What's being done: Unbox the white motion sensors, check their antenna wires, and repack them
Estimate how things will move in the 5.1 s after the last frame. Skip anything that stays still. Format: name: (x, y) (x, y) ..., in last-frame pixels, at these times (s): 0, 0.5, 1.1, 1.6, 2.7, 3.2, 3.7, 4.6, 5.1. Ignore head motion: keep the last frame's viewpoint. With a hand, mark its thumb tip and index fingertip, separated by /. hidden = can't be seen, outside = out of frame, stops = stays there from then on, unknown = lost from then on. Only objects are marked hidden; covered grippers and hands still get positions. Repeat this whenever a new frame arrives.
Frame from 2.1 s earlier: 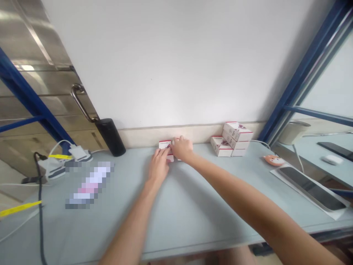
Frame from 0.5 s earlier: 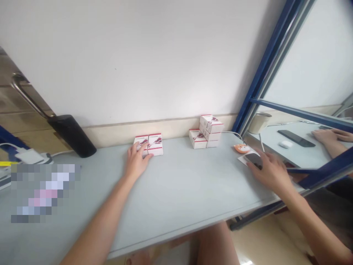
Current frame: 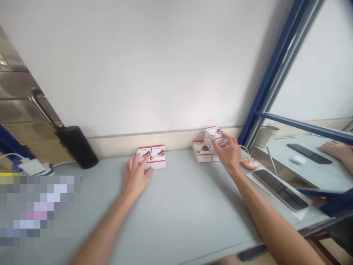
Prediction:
red and white cardboard box: (215, 137) (177, 165) (174, 168) (182, 174) (176, 169) (177, 168) (172, 168) stops
small white mounting bracket: hidden hidden hidden hidden (178, 165) (180, 161) (195, 147) hidden hidden
left hand: (149, 166)/(150, 156) (164, 166)/(164, 157) (175, 176)/(166, 157) (180, 182)/(178, 165) (178, 179)/(171, 158) (179, 181)/(171, 157) (168, 176)/(171, 160) (160, 176)/(173, 164) (165, 176)/(176, 167)

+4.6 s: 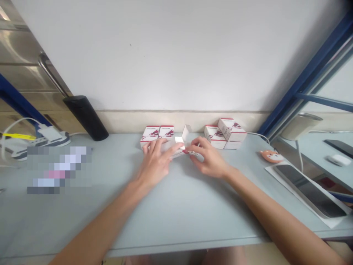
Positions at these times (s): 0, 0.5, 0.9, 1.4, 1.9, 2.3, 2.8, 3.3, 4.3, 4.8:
red and white cardboard box: (178, 149) (181, 149) (182, 151) (175, 149) (176, 149) (175, 149) (180, 151) (185, 152) (187, 126) (191, 126)
white motion sensor: hidden hidden hidden hidden hidden hidden hidden (193, 137) (217, 129) (212, 135)
left hand: (166, 155)/(181, 145) (171, 156)/(184, 148) (173, 157)/(186, 148) (170, 155)/(178, 142) (167, 154)/(178, 140) (166, 154)/(177, 141) (172, 160)/(190, 153) (179, 160)/(184, 137) (188, 131)/(177, 112) unknown
right hand: (192, 157)/(184, 153) (192, 149)/(186, 147) (196, 146)/(192, 149) (196, 151)/(187, 151) (201, 144)/(198, 145) (200, 145)/(197, 146) (192, 146)/(190, 145) (197, 139)/(197, 140) (229, 126)/(226, 127) (227, 126)/(224, 130)

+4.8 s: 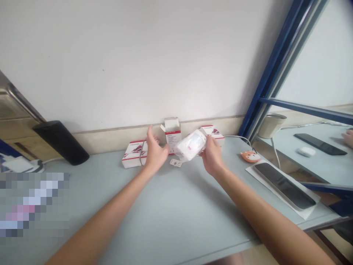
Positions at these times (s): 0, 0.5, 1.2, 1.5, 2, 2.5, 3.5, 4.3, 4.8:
white motion sensor: (192, 145) (167, 166) (168, 169) (164, 173) (162, 173) (165, 177) (178, 186) (179, 192) (178, 190)
clear plastic bag: (191, 146) (169, 162) (196, 139) (199, 133) (188, 132) stops
right hand: (203, 136)/(202, 140) (176, 153)/(177, 150) (213, 128)/(214, 127) (199, 131)/(200, 127) (189, 134)/(189, 126) (171, 155)/(170, 166) (228, 114)/(224, 122) (236, 112)/(229, 123) (231, 117)/(228, 120)

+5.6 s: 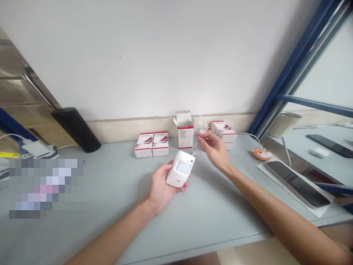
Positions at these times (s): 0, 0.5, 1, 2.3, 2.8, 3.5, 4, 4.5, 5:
white motion sensor: (180, 169) (176, 167) (179, 167) (182, 167) (184, 169) (187, 170) (183, 166) (184, 167) (176, 160)
clear plastic bag: (201, 125) (201, 125) (199, 124) (200, 139) (197, 141) (199, 139) (198, 138) (195, 137) (185, 132)
left hand: (174, 165)/(182, 165) (171, 163)/(180, 162) (175, 162)/(180, 162) (176, 163)/(185, 164) (177, 164)/(191, 164) (180, 161)/(182, 150) (176, 158)/(176, 149) (177, 158)/(182, 151) (170, 155)/(174, 146)
right hand: (199, 138)/(197, 139) (189, 149)/(185, 152) (203, 128)/(203, 120) (212, 129)/(210, 128) (207, 129)/(206, 130) (208, 127)/(208, 128) (208, 125)/(208, 127) (207, 127)/(205, 129) (198, 146)/(194, 143)

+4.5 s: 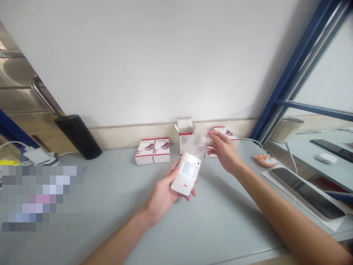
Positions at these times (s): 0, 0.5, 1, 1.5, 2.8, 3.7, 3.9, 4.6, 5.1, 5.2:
white motion sensor: (186, 174) (178, 167) (176, 166) (176, 167) (180, 166) (180, 164) (181, 165) (179, 168) (174, 173) (174, 170)
clear plastic bag: (197, 144) (187, 138) (182, 140) (184, 146) (182, 150) (179, 159) (180, 161) (178, 167) (176, 172) (175, 170)
left hand: (179, 165)/(184, 158) (172, 162)/(176, 153) (170, 161)/(172, 151) (172, 162)/(176, 157) (178, 171)/(174, 154) (181, 174)/(178, 158) (183, 177)/(179, 158) (178, 177)/(178, 161) (185, 185)/(181, 163) (184, 179)/(179, 163)
right hand: (209, 133)/(207, 135) (200, 152)/(196, 149) (187, 151)/(182, 159) (184, 158)/(177, 164) (184, 168)/(179, 159) (183, 177)/(180, 165) (183, 174)/(179, 157) (177, 184)/(173, 164) (176, 189)/(170, 180) (177, 188)/(169, 173)

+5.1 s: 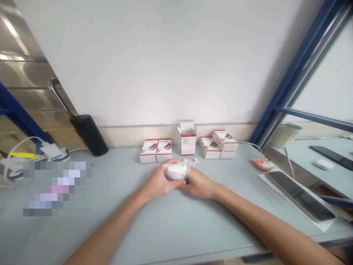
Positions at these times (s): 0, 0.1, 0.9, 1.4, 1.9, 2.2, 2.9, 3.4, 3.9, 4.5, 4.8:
white motion sensor: (176, 171) (176, 168) (172, 162) (180, 159) (178, 159) (181, 160) (182, 166) (183, 174) (184, 157) (179, 162) (176, 157)
clear plastic bag: (178, 169) (177, 168) (176, 164) (183, 159) (178, 158) (180, 159) (182, 166) (181, 178) (182, 157) (179, 162) (178, 158)
left hand: (186, 182)/(182, 163) (184, 176)/(181, 162) (164, 151)/(167, 148) (174, 160)/(173, 154) (174, 159)/(169, 150) (186, 171)/(171, 148) (191, 173)/(184, 161) (182, 162)/(191, 168) (176, 161)/(184, 153) (163, 152)/(182, 163) (173, 156)/(182, 163)
right hand: (177, 186)/(172, 177) (178, 184)/(171, 171) (192, 158)/(187, 154) (196, 147)/(193, 149) (190, 150)/(191, 155) (193, 148)/(197, 155) (190, 153)/(194, 160) (189, 155)/(196, 164) (194, 148)/(201, 161) (194, 149)/(198, 158) (190, 155)/(193, 162)

